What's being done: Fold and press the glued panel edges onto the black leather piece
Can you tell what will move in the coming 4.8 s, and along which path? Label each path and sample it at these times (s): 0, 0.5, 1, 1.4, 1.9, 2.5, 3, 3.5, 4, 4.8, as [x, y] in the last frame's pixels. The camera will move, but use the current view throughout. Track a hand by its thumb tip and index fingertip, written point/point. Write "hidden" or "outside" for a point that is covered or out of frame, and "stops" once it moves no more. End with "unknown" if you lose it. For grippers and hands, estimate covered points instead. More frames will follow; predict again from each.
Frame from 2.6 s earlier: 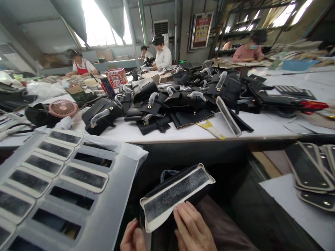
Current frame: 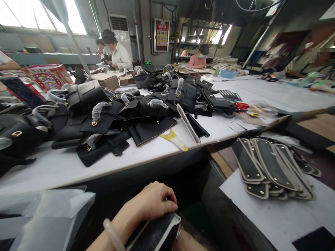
black leather bag piece with white-edged panel: [156, 236] [155, 236] [155, 234] [154, 229] [155, 227] [154, 231] [155, 230] [156, 227] [156, 227] [156, 223]
yellow notched scraper tool: [174, 139] [174, 139] [174, 139] [191, 168] [198, 185] [209, 211] [189, 232] [188, 227] [187, 227] [182, 224]
left hand: [174, 207]/[178, 208] [174, 210]/[177, 211] [174, 210]/[178, 208] [174, 212]/[184, 216] [175, 212]/[183, 218] [175, 213]/[182, 212] [174, 209]/[181, 196] [175, 210]/[184, 184] [176, 217]/[184, 194] [176, 213]/[181, 203]

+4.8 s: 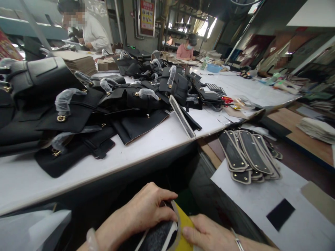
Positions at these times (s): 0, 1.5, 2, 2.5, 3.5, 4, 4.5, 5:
black leather bag piece with white-edged panel: [155, 238] outside [153, 248] outside [153, 242] [155, 244] outside outside
yellow notched scraper tool: [184, 231] [201, 214] [180, 210] [191, 205] [165, 192] [167, 196] [169, 204] [173, 226]
left hand: [178, 221]/[181, 207] [161, 210]/[163, 201] [159, 208]/[164, 199] [159, 211]/[164, 207] [153, 212]/[150, 191] [152, 211]/[155, 208] [153, 212]/[156, 215] [151, 209]/[159, 210]
right hand: [179, 233]/[186, 248] [194, 220]/[191, 244] [174, 214]/[165, 197] [187, 209]/[183, 216] [146, 194]/[157, 183] [147, 197]/[158, 185] [149, 196]/[160, 190] [153, 205]/[164, 203]

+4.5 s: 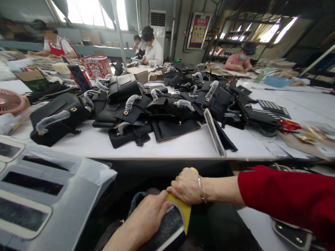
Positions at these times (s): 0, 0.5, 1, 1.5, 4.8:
black leather bag piece with white-edged panel: [162, 231] [147, 247] [150, 240] [153, 236] outside
yellow notched scraper tool: [183, 203] [183, 220] [190, 228] [200, 201] outside
left hand: [169, 201]/[171, 206] [169, 195]/[174, 202] [172, 204]/[177, 200] [171, 204]/[176, 200] outside
right hand: [168, 188]/[177, 189] [170, 196]/[179, 202] [181, 203]/[188, 216] [200, 192]/[194, 211] outside

